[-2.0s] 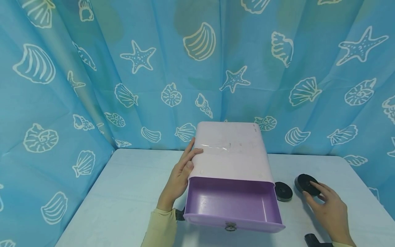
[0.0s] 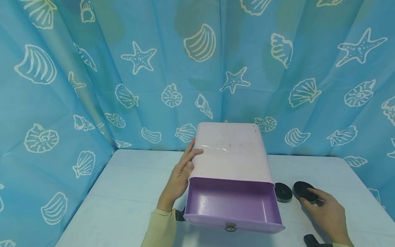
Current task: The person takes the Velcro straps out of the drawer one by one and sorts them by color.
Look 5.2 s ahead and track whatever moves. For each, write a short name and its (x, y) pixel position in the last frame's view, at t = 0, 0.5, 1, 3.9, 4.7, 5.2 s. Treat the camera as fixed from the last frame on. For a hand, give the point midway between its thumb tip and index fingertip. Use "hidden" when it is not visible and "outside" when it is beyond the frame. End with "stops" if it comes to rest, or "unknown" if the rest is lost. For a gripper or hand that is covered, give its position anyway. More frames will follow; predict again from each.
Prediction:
right hand: (305, 192) (306, 190) (307, 181) unknown

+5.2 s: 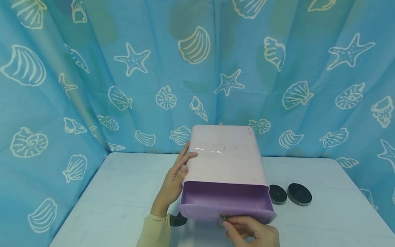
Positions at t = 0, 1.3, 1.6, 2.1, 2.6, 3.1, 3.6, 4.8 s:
purple plastic drawer: (227, 204) (226, 192) stops
right hand: (227, 218) (227, 197) (227, 194) (227, 192) (227, 193) (228, 200) (225, 206) (222, 205)

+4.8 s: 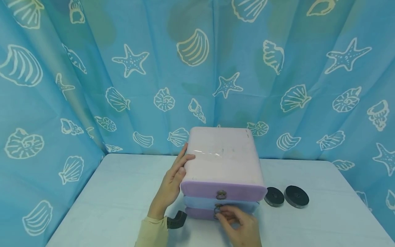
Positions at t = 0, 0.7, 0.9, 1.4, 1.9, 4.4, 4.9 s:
blue plastic drawer: (220, 204) (220, 205) (221, 206) (220, 207) (221, 210) (223, 224) (223, 224)
right hand: (220, 207) (221, 209) (221, 210) (221, 212) (220, 218) unknown

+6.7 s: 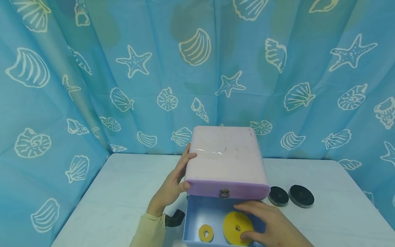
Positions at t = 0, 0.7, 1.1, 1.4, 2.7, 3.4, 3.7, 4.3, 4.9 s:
large yellow Velcro roll: (238, 228) (238, 229) (239, 229) (238, 229) (237, 225) (245, 223) (252, 225) (264, 224) (280, 225)
right hand: (236, 217) (236, 225) (237, 228) (236, 229) (238, 221) (246, 217) (253, 218) (265, 218) (278, 221)

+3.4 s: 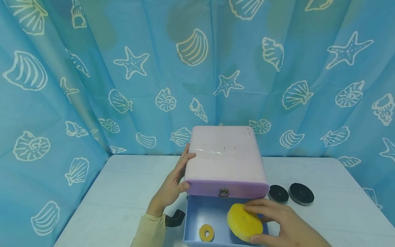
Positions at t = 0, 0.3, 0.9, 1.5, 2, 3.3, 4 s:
large yellow Velcro roll: (245, 222) (251, 224) (264, 223) (279, 223) (284, 215) stops
right hand: (246, 216) (253, 217) (264, 216) (277, 219) (283, 214) (284, 212) (283, 215)

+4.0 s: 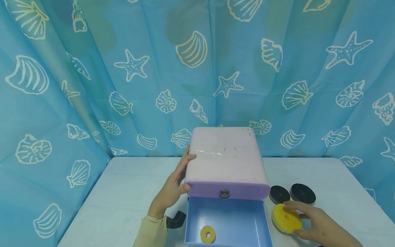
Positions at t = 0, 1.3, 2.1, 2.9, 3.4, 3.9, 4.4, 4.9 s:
right hand: (284, 216) (284, 218) (279, 203) (257, 212) (234, 218) (219, 219) (211, 220) (210, 231)

